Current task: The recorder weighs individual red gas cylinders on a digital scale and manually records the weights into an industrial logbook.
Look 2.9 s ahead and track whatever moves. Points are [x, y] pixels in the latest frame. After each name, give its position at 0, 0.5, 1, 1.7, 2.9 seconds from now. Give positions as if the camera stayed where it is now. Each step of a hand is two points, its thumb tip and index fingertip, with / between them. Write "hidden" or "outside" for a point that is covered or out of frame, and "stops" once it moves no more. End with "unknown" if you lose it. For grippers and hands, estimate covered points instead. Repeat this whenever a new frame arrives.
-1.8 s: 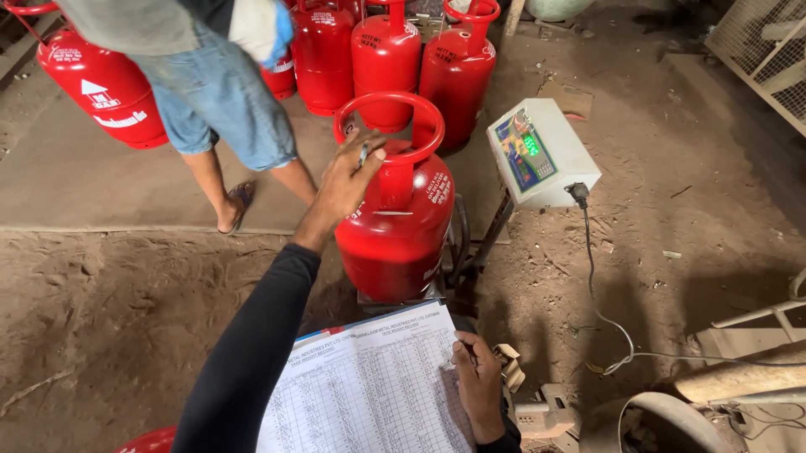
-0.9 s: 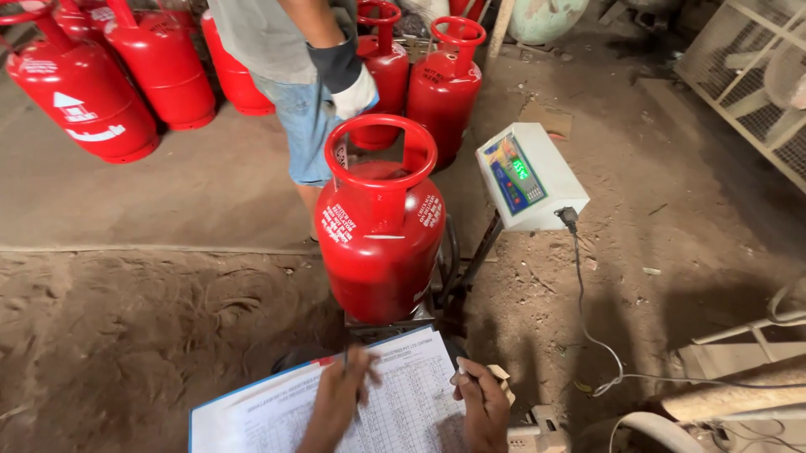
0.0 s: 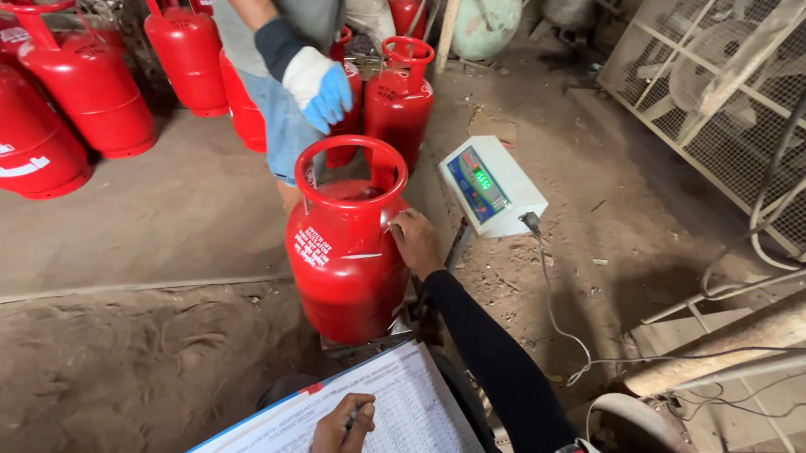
black and yellow pen: [350, 420] [346, 403] [381, 431] outside outside
small white chalk piece: [389, 224] [378, 281] [399, 414] hidden hidden
blue-covered logbook with white pages: [353, 415] [341, 434] [332, 452] outside outside
left hand: [368, 401]/[369, 404] [366, 392]/[371, 392] [349, 405]/[387, 404] [354, 387]/[357, 388] [366, 392]/[365, 392]
right hand: [394, 227]/[395, 225] [381, 285]/[382, 281] [410, 437]/[412, 437] outside outside

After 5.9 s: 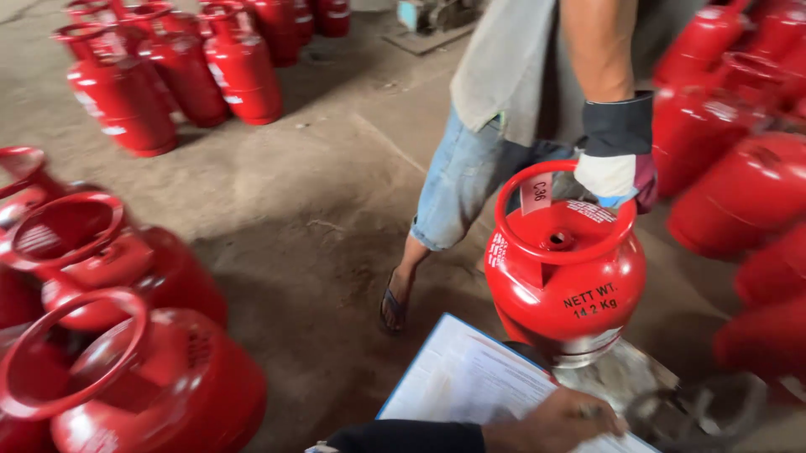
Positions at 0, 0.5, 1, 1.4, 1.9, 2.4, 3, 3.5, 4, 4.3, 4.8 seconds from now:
black and yellow pen: [587, 411] hidden hidden hidden [696, 283] [532, 409] [550, 435] [564, 440] [544, 438] outside outside
small white chalk piece: hidden hidden hidden hidden hidden hidden [753, 354] [742, 365] [580, 433] outside hidden
blue-covered logbook with white pages: [485, 396] [532, 442] outside [560, 452] [544, 452] [551, 435] [561, 445] [548, 437] outside stops
left hand: [607, 424]/[611, 430] [707, 298]/[706, 273] [754, 304]/[750, 281] [770, 313]/[744, 291] [724, 290]/[728, 266] [556, 416]/[560, 430] [576, 445]/[571, 452] [591, 449]/[584, 452] [555, 410]/[585, 426] outside outside

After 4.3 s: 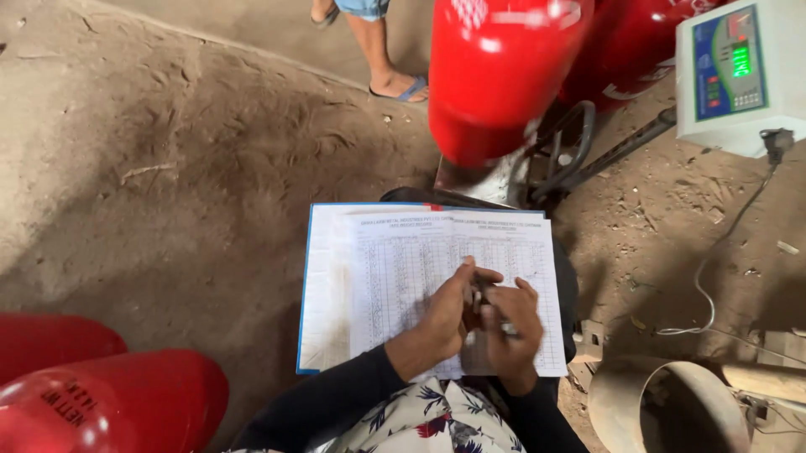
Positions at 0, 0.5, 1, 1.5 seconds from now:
black and yellow pen: [494, 317] [514, 302] [485, 294] [489, 294]
left hand: [468, 265]/[494, 283] [450, 310]/[446, 287] stops
right hand: [481, 308]/[481, 298] [501, 288]/[496, 282] [467, 277]/[467, 281] [466, 276]/[469, 282]

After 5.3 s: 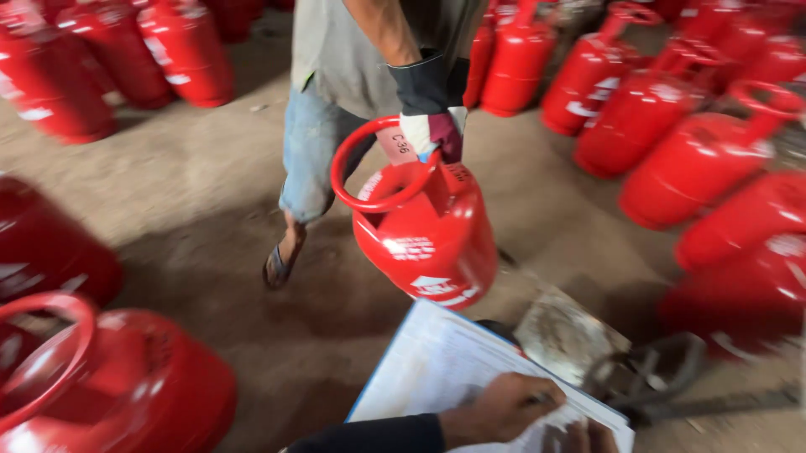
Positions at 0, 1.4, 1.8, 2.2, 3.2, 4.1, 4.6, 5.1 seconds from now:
black and yellow pen: [535, 400] [696, 271] [688, 261] [523, 370] [516, 418] [508, 423] outside outside
small white chalk piece: hidden [586, 439] [587, 430] [578, 428] [698, 319] hidden hidden hidden
blue-covered logbook with white pages: [479, 384] [538, 438] [539, 444] [500, 415] [515, 411] [484, 425] [498, 420] [496, 428]
left hand: [559, 410]/[561, 407] [708, 281]/[709, 259] [709, 276]/[710, 267] [547, 378]/[553, 396] [539, 425]/[534, 431] [512, 397]/[548, 422] [448, 368]/[458, 365] [435, 374]/[432, 359]
right hand: [579, 419]/[577, 420] [575, 428]/[570, 429] [581, 429]/[579, 419] [575, 431]/[574, 418] [701, 323]/[701, 321] [503, 437]/[518, 424] outside outside

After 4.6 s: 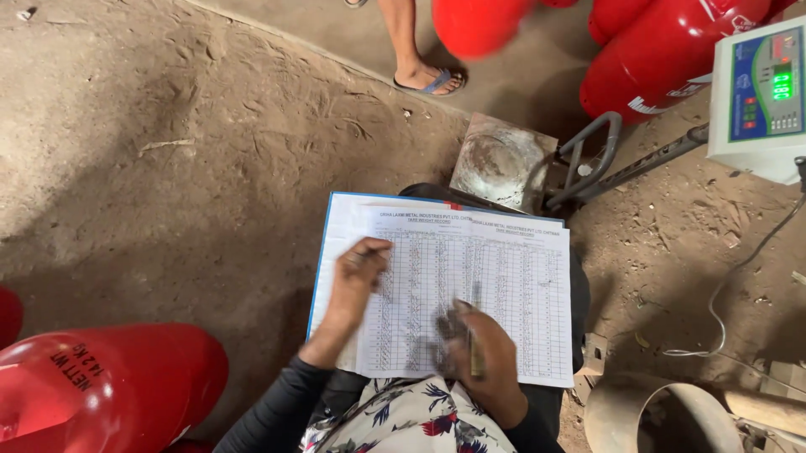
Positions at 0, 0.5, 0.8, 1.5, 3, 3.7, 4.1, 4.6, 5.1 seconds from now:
black and yellow pen: [472, 346] [492, 334] [583, 329] [614, 367] [576, 383] [588, 387] [555, 391] [460, 395] [539, 340]
blue-covered logbook with white pages: [441, 287] [440, 295] [439, 302] [446, 303] [447, 311] [445, 310] [440, 309] [455, 308] [444, 305]
left hand: [381, 256]/[391, 250] [370, 268]/[363, 255] [401, 275]/[393, 257] [481, 324]/[487, 292] [423, 277]/[424, 259] [422, 284]/[422, 266] [437, 296]/[435, 274] [393, 289]/[394, 262] [371, 279]/[352, 226]
right hand: [466, 333]/[463, 310] [464, 337]/[473, 321] [552, 350]/[562, 329] [595, 356]/[598, 337] [549, 373]/[567, 355] [564, 374]/[581, 362] [535, 369]/[548, 363] [458, 433]/[431, 405] [528, 328]/[526, 325]

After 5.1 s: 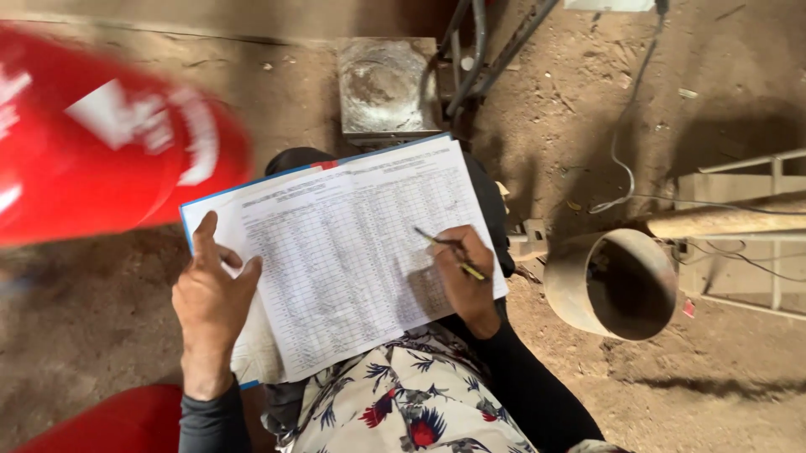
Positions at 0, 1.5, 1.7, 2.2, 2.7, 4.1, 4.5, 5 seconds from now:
black and yellow pen: [451, 254] [407, 254] [395, 256] [398, 263] [404, 237] [366, 205] [363, 192] [362, 279]
small white chalk piece: hidden hidden hidden hidden hidden outside [410, 33] hidden
blue-covered logbook with white pages: [346, 258] [374, 219] [378, 219] [376, 227] [330, 226] [360, 216] [346, 239] [334, 264]
left hand: [257, 262]/[206, 216] outside outside outside [380, 190]/[409, 199] [378, 203]/[384, 204] [381, 190]/[382, 189] [353, 248]/[389, 245]
right hand: [437, 247]/[435, 244] [409, 241]/[420, 255] [407, 246]/[418, 259] [404, 258]/[410, 266] [411, 231]/[412, 217] outside [407, 45]/[412, 45] [361, 286]/[362, 270]

